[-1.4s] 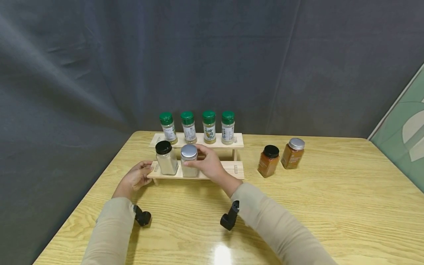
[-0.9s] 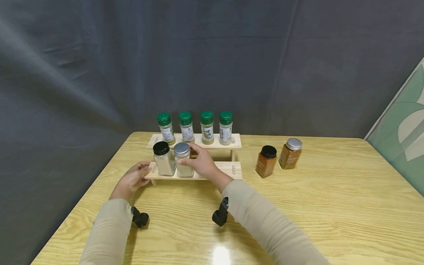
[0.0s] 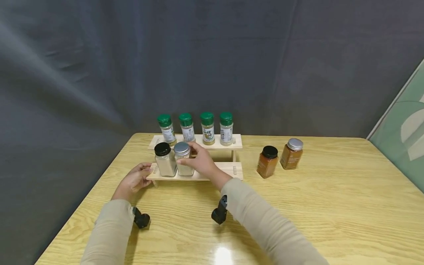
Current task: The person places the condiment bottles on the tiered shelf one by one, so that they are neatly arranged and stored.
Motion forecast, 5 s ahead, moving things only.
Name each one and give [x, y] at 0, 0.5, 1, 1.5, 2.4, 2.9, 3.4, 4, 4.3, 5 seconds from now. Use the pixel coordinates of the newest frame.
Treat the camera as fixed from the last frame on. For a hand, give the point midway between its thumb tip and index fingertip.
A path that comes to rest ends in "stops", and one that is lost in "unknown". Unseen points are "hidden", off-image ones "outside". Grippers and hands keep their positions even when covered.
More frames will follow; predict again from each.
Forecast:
right hand: [185, 153] [196, 149] [217, 152] [247, 155] [300, 150] [307, 152] [308, 148] [299, 146] [296, 147] [297, 150]

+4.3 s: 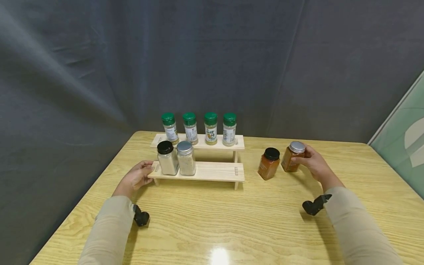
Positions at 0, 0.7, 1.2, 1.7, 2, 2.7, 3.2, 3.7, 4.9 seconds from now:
silver-lidded jar of orange spice: [293, 157] [292, 157] [299, 155] [303, 157] [303, 158] [274, 164] [249, 164] [232, 163] [210, 160]
right hand: [298, 150] [299, 153] [305, 150] [309, 153] [309, 154] [280, 158] [254, 159] [238, 158] [215, 155]

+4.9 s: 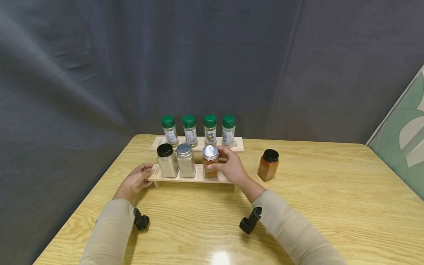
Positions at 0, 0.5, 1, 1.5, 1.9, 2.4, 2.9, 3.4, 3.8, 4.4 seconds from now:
right hand: [215, 157] [214, 155] [214, 155] [226, 156] [250, 157] [276, 157] [284, 157] [277, 156] [272, 157] [272, 158]

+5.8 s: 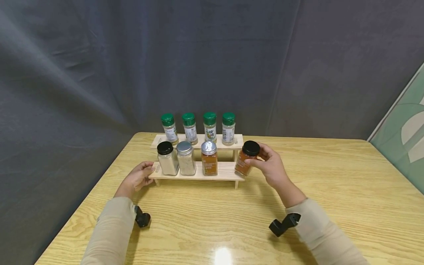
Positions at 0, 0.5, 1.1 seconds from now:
black-lidded jar of red spice: [246, 158] [236, 162] [230, 161]
right hand: [254, 153] [242, 157] [235, 156]

